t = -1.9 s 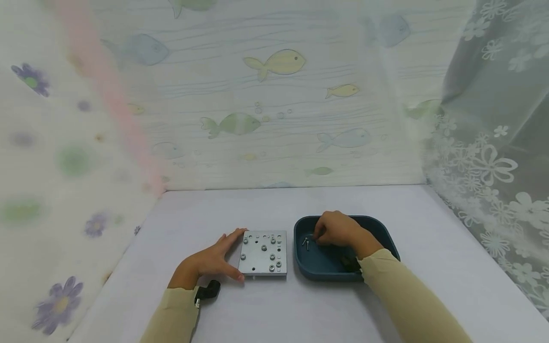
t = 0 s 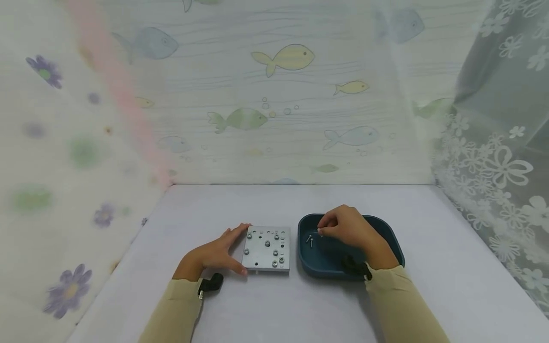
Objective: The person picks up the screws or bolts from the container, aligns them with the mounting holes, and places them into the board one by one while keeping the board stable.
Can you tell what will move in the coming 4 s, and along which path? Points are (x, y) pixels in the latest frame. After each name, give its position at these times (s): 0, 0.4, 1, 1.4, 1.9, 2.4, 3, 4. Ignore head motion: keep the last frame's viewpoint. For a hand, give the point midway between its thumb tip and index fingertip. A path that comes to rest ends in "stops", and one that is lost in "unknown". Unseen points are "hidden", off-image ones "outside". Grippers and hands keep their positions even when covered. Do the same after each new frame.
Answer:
small silver screw: (320, 231) (318, 228) (315, 228) (309, 228) (289, 237) (281, 241) (273, 244) (262, 254)
right hand: (317, 230) (315, 228) (311, 225) (305, 226) (286, 237) (278, 240) (271, 243) (258, 253)

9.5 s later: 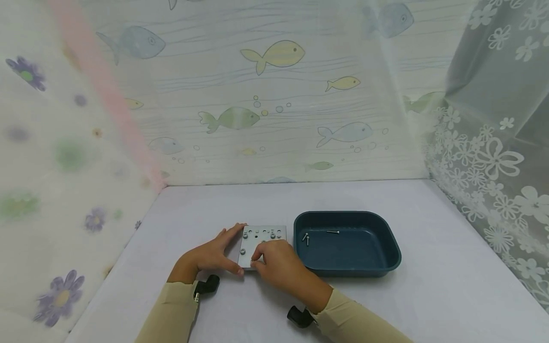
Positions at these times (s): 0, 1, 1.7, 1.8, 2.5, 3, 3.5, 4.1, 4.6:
right hand: (250, 262) (250, 263) (251, 263) (251, 263) (251, 264) (255, 259) (268, 244) (288, 233) (303, 227)

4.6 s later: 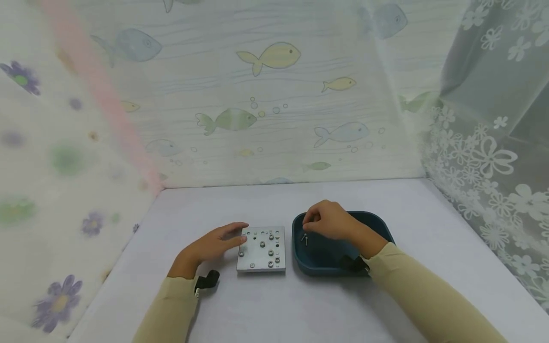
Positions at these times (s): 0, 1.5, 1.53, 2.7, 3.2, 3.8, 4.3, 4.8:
small silver screw: (304, 236) (304, 236) (304, 236) (303, 239) (304, 239) (306, 240) (311, 231) (313, 227)
right hand: (301, 227) (305, 233) (305, 233) (304, 240) (304, 240) (309, 238) (314, 231) (314, 227)

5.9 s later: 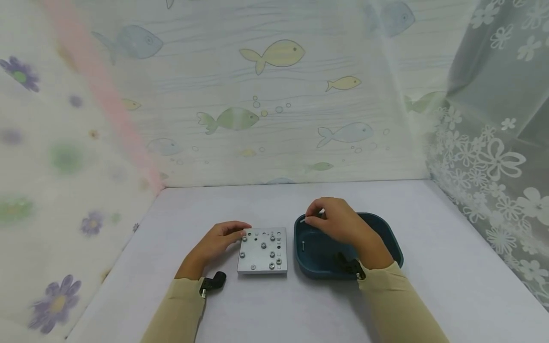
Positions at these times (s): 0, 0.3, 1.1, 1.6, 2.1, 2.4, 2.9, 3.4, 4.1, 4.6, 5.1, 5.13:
small silver screw: (304, 220) (297, 222) (287, 230) (283, 236) (279, 242) stops
right hand: (304, 220) (296, 223) (285, 230) (281, 235) (277, 240) stops

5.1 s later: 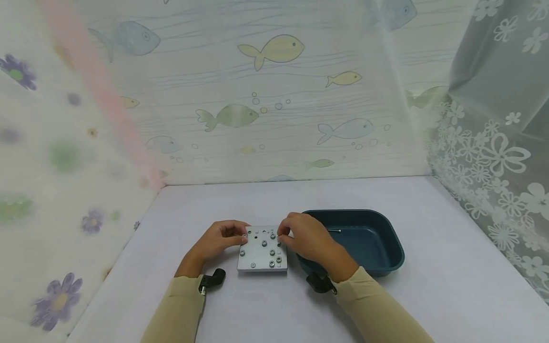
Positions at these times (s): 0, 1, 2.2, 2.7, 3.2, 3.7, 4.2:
right hand: (277, 239) (277, 243) (278, 239) (293, 223) (322, 224) (338, 231) (337, 233)

